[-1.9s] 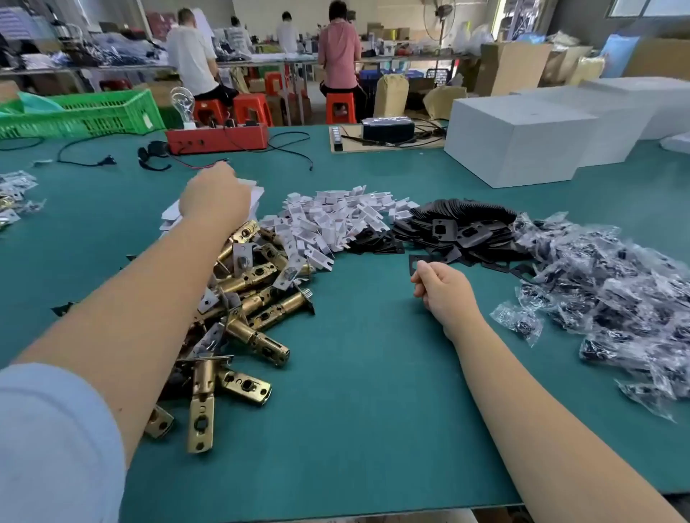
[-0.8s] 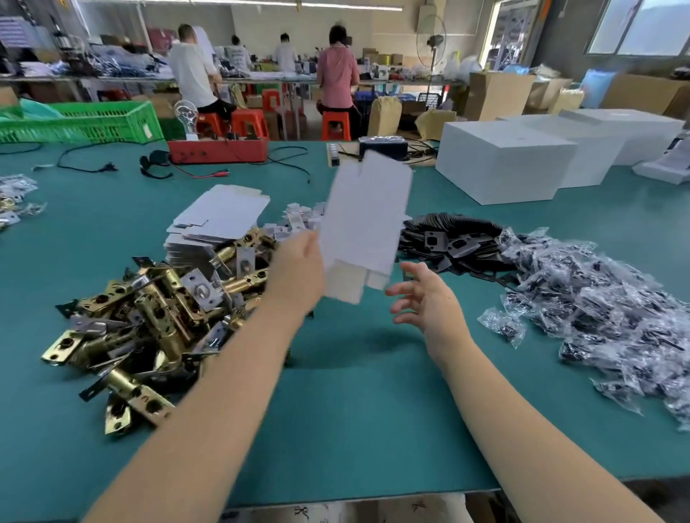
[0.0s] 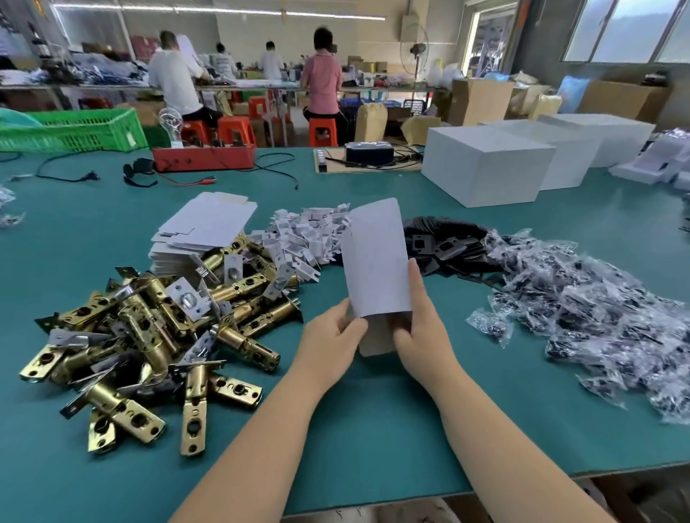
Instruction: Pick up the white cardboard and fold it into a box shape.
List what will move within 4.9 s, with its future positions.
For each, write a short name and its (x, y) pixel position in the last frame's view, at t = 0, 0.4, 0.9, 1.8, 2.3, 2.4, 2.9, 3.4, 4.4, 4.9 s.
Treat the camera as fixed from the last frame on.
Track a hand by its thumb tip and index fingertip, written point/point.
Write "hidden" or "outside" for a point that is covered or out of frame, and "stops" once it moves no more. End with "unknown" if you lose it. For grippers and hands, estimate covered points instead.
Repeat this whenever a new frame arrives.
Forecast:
white cardboard box: (377, 272) (373, 280) (388, 312) (386, 330) (390, 327) (386, 326) (389, 333) (369, 321) (392, 361) (364, 297)
left hand: (364, 317)/(381, 306) (358, 291)/(371, 317) (379, 329)/(381, 342) (367, 294)/(355, 330) (374, 298)/(371, 280) (372, 298)/(361, 266) (374, 302)/(376, 280) (357, 289)/(379, 288) (370, 297)/(380, 303) (327, 279)/(300, 271)
right hand: (397, 319)/(415, 259) (387, 328)/(396, 265) (402, 290)/(401, 309) (421, 287)/(425, 313) (412, 286)/(414, 286) (394, 299)/(420, 273) (400, 300)/(403, 281) (403, 289)/(391, 289) (390, 315)/(384, 303) (396, 304)/(386, 291)

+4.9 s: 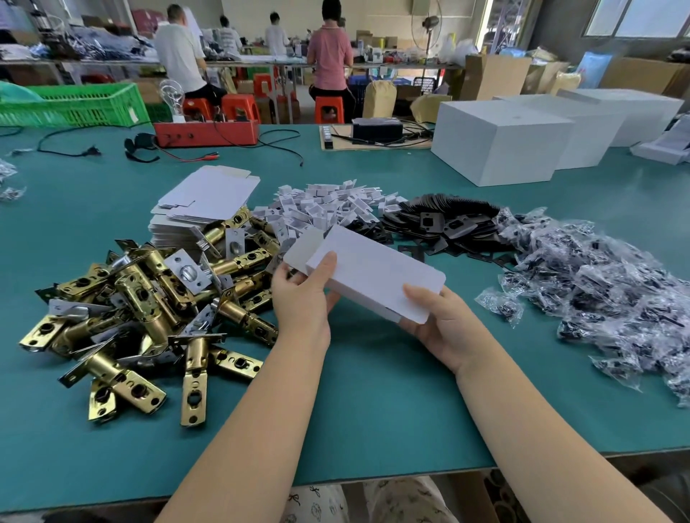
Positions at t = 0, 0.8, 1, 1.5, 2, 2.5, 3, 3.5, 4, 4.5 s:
white cardboard box: (370, 274) (381, 277) (379, 279) (374, 279) (385, 278) (388, 278) (384, 275) (393, 276) (408, 270) (401, 267)
left hand: (331, 254)/(303, 247) (321, 245)/(365, 248) (326, 242)/(351, 254) (331, 251)/(341, 260) (338, 244)/(352, 228) (359, 257)/(381, 255) (316, 231)/(333, 233) (344, 240)/(355, 217) (355, 260)/(356, 234) (337, 244)/(357, 234)
right hand: (403, 280)/(392, 267) (418, 283)/(417, 274) (414, 283)/(413, 274) (411, 282)/(407, 274) (418, 285)/(417, 279) (421, 286)/(417, 276) (414, 281)/(413, 273) (417, 279)/(417, 274) (424, 274)/(419, 264) (415, 275)/(410, 260)

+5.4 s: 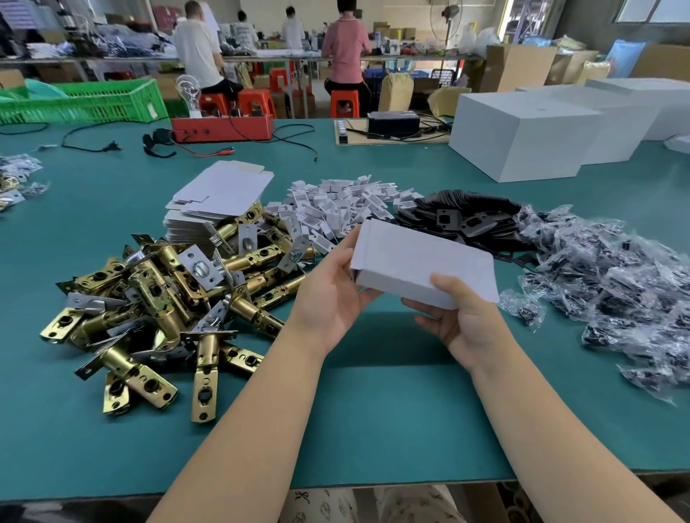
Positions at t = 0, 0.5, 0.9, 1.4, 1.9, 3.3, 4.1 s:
white cardboard box: (415, 265) (399, 275) (404, 274) (396, 272) (419, 258) (402, 286) (399, 291)
left hand: (351, 243)/(372, 229) (335, 236)/(352, 222) (342, 232)/(360, 217) (356, 258)/(349, 252) (408, 273)/(383, 236) (399, 273)/(385, 222) (404, 271)/(382, 245)
right hand: (426, 281)/(420, 268) (401, 298)/(401, 275) (407, 302)/(406, 277) (403, 305)/(400, 273) (406, 280)/(409, 276) (400, 287)/(444, 229) (441, 266)/(435, 271)

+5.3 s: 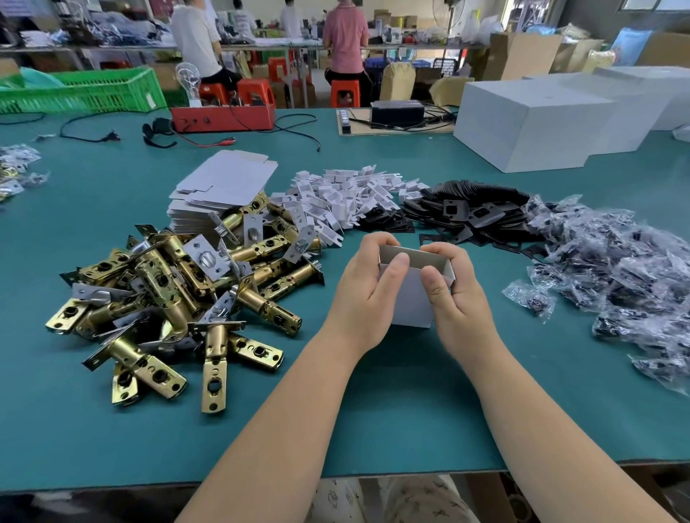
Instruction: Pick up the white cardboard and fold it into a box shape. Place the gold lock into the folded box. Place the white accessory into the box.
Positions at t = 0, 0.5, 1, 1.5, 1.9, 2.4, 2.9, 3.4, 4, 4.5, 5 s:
white cardboard box: (413, 286) (410, 284) (410, 283) (409, 283) (410, 284) (417, 292) (424, 294) (406, 279) (372, 272) stops
gold lock latch: (287, 230) (289, 231) (291, 233) (304, 234) (394, 168) (425, 215) (429, 246) hidden hidden hidden hidden
left hand: (401, 254)/(404, 251) (307, 226)/(301, 216) (286, 216)/(283, 222) (311, 216)/(313, 206) (398, 154)/(383, 94) (430, 206)/(414, 153) (435, 239)/(435, 203) (412, 262)/(397, 223) (349, 237)/(346, 233) (351, 238)/(348, 229) (353, 241)/(349, 232)
right hand: (421, 267)/(416, 254) (418, 270)/(426, 237) (416, 269)/(427, 242) (417, 268)/(427, 244) (416, 272)/(428, 245) (409, 272)/(432, 241) (414, 274)/(430, 243) (410, 267)/(417, 240) (381, 223)/(368, 219) (342, 211)/(338, 208) (374, 218)/(373, 220)

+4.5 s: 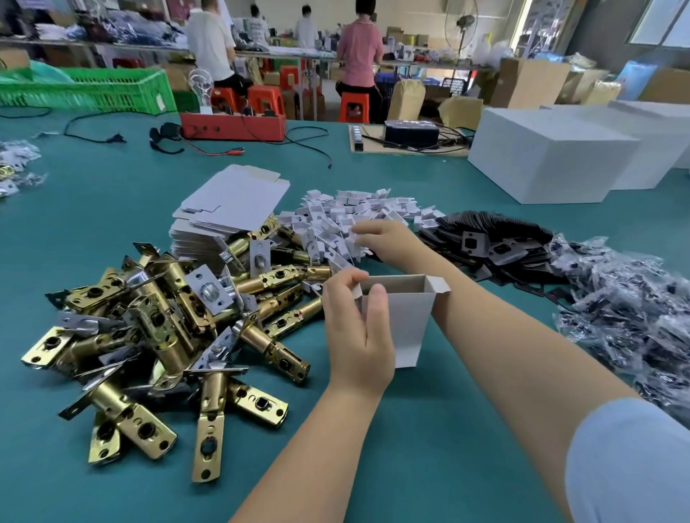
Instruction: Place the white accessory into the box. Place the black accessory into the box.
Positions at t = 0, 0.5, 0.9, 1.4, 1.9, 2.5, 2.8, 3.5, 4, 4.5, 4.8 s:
white cardboard box: (397, 321) (400, 322) (404, 329) (407, 329) (409, 329) (413, 330) (414, 330) (411, 330) (410, 335) (411, 331) (428, 336)
white plastic accessory: hidden (376, 251) (440, 241) (421, 282) hidden hidden hidden hidden hidden hidden hidden
black strike plate: hidden hidden hidden hidden (447, 276) (470, 296) (459, 301) (468, 240) hidden hidden hidden
left hand: (375, 283)/(371, 271) (377, 286)/(372, 273) (378, 288)/(385, 272) (379, 286)/(385, 270) (380, 288)/(384, 271) (393, 284)/(396, 272) (391, 283)/(396, 273) (380, 280)/(394, 271) (375, 284)/(396, 263) (396, 328)/(398, 274) (411, 344)/(415, 287)
right hand: (357, 239)/(352, 234) (391, 248)/(389, 250) (450, 241)/(448, 224) (424, 261)/(406, 263) (445, 299)/(441, 284) (455, 300)/(472, 293) (487, 300)/(460, 295) (476, 237)/(477, 216) (411, 284)/(386, 281) (539, 333)/(539, 314) (560, 353)/(551, 347)

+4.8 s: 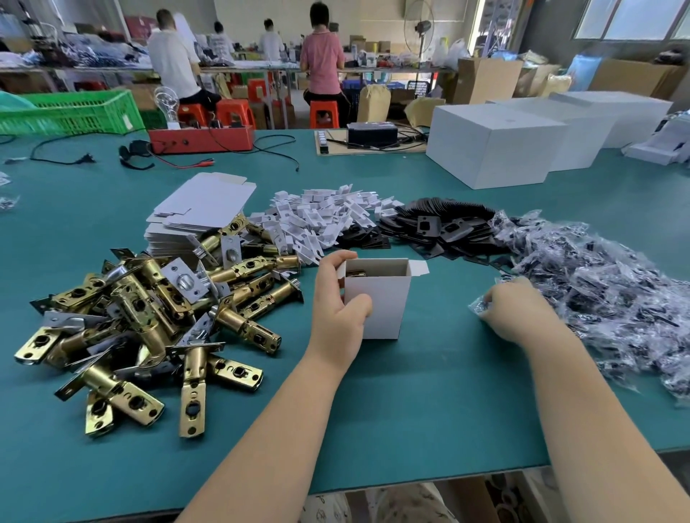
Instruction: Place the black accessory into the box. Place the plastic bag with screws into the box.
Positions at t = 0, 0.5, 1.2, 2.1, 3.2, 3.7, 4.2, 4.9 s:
white cardboard box: (376, 299) (375, 299) (375, 301) (373, 296) (376, 299) (378, 299) (375, 300) (354, 280)
plastic bag of screws: (491, 306) (447, 265) (386, 264) hidden hidden hidden hidden hidden
left hand: (364, 307)/(362, 259) (365, 306)/(363, 257) (369, 308)/(365, 256) (336, 255)/(355, 265) (354, 276)/(362, 273) (369, 256)/(374, 251) (363, 265)/(373, 257) (346, 276)/(328, 244)
right hand: (499, 309)/(494, 307) (451, 264)/(435, 246) (387, 249)/(366, 256) (413, 269)/(417, 246) (405, 273)/(392, 261) (394, 256)/(389, 248) (398, 264)/(388, 258) (368, 301)/(389, 265)

